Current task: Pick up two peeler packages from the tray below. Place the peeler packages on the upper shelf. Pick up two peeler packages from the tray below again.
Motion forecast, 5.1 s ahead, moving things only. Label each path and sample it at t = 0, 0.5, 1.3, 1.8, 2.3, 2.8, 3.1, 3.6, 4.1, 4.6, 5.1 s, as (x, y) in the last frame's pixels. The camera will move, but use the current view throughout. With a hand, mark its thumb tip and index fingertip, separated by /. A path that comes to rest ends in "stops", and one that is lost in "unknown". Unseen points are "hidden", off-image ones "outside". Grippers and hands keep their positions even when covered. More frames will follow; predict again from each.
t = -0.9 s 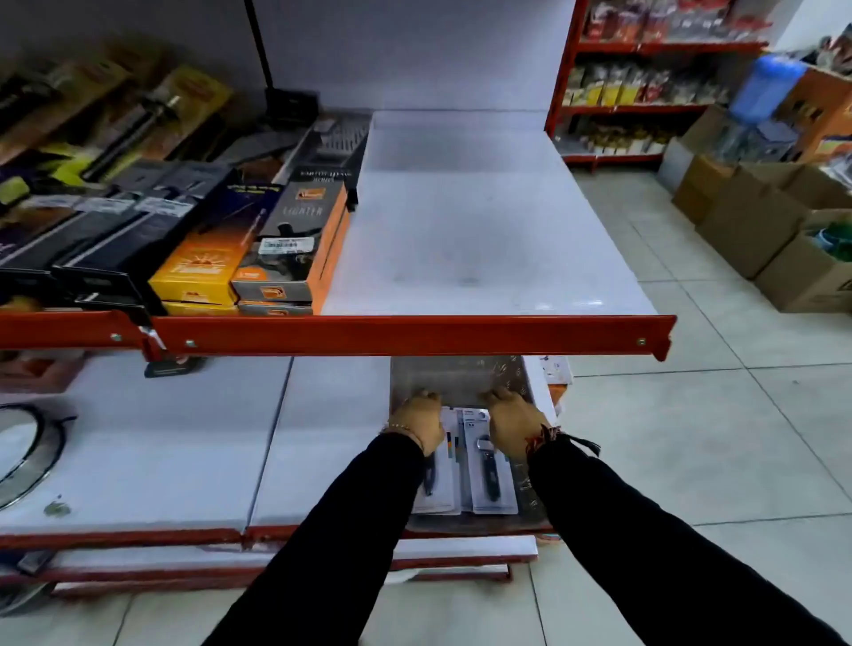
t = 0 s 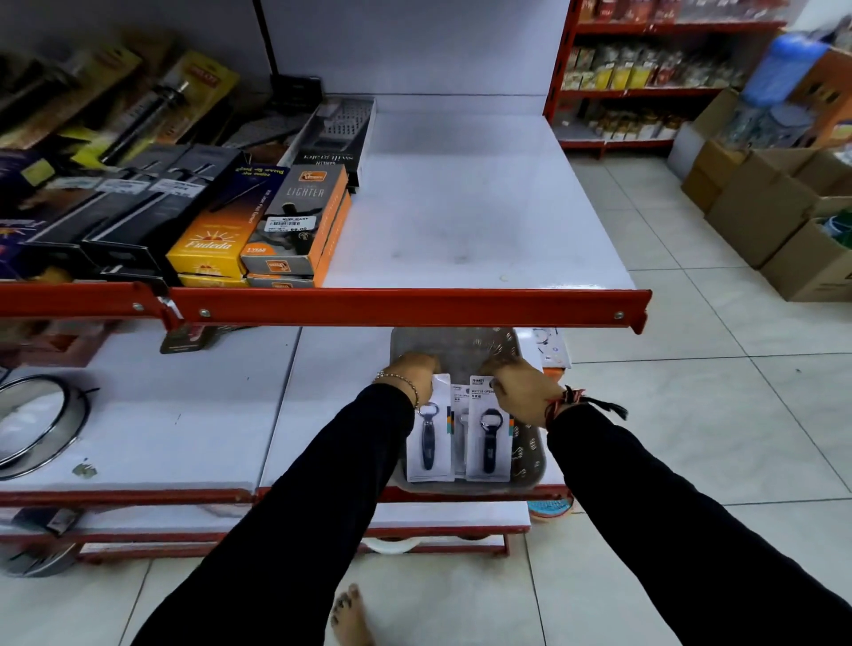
dark-handled opener/peeler package: (430, 429) (418, 407) (380, 219) (395, 262) (387, 253) stops
dark-handled opener/peeler package: (490, 429) (518, 422) (454, 213) (452, 253) stops
white-handled opener/peeler package: (457, 433) (457, 433) (457, 433) (457, 433) (457, 433) (457, 433) (457, 433) (435, 437) (431, 429) (449, 445) (504, 342)
white-handled opener/peeler package: hidden (470, 434) (470, 434) (470, 434) (470, 434) (470, 434) (470, 434) (471, 435) (471, 426) (521, 445) (643, 346)
left hand: (419, 382)/(429, 376) (392, 348)/(418, 330) (370, 168)/(370, 123) (383, 212)/(396, 177) (414, 171)/(408, 152) (438, 370)/(442, 359) (422, 397)/(426, 383) (433, 405)/(433, 384) (425, 391)/(428, 377) (433, 395)/(443, 366) (496, 273)/(492, 214)
right hand: (506, 383)/(479, 366) (542, 354)/(504, 321) (468, 149)/(441, 135) (458, 209)/(436, 182) (463, 187)/(463, 171) (494, 379)/(498, 375) (485, 397)/(482, 391) (478, 394)/(471, 376) (480, 381)/(465, 376) (537, 382)/(515, 360) (671, 228)/(648, 231)

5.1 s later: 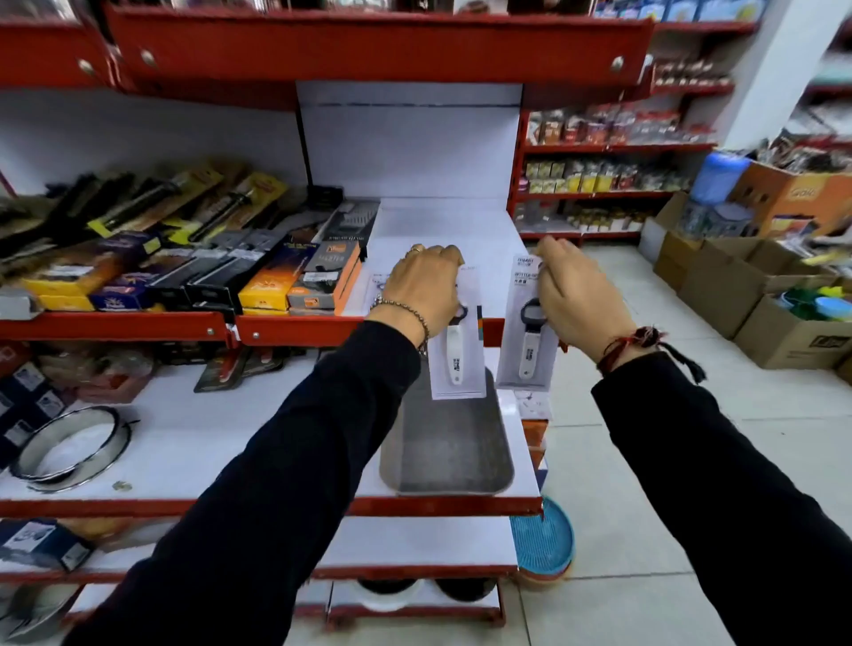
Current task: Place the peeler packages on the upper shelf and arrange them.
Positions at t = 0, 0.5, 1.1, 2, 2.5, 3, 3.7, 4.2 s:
dark-handled opener/peeler package: (377, 290) (377, 290) (377, 290) (395, 290) (388, 286) (379, 283) stops
dark-handled opener/peeler package: (430, 293) (430, 293) (430, 293) (431, 293) (423, 290) (423, 283) (422, 273) (422, 273)
white-handled opener/peeler package: (457, 336) (482, 264) (484, 300) hidden hidden (478, 295) stops
white-handled opener/peeler package: (530, 326) (534, 262) (524, 301) hidden hidden (516, 294) (523, 294) (511, 292)
left hand: (452, 296)/(450, 262) (472, 222)/(477, 212) (480, 277)/(475, 260) (386, 296)/(391, 284) (383, 300)/(395, 285) (442, 279)/(442, 257) (485, 303)/(478, 289) (476, 298)/(482, 289)
right hand: (547, 265)/(536, 268) (541, 219)/(525, 220) (519, 265)/(508, 253) (440, 306)/(434, 282) (435, 309)/(422, 290) (514, 278)/(499, 266) (529, 305)/(516, 289) (520, 306)/(503, 291)

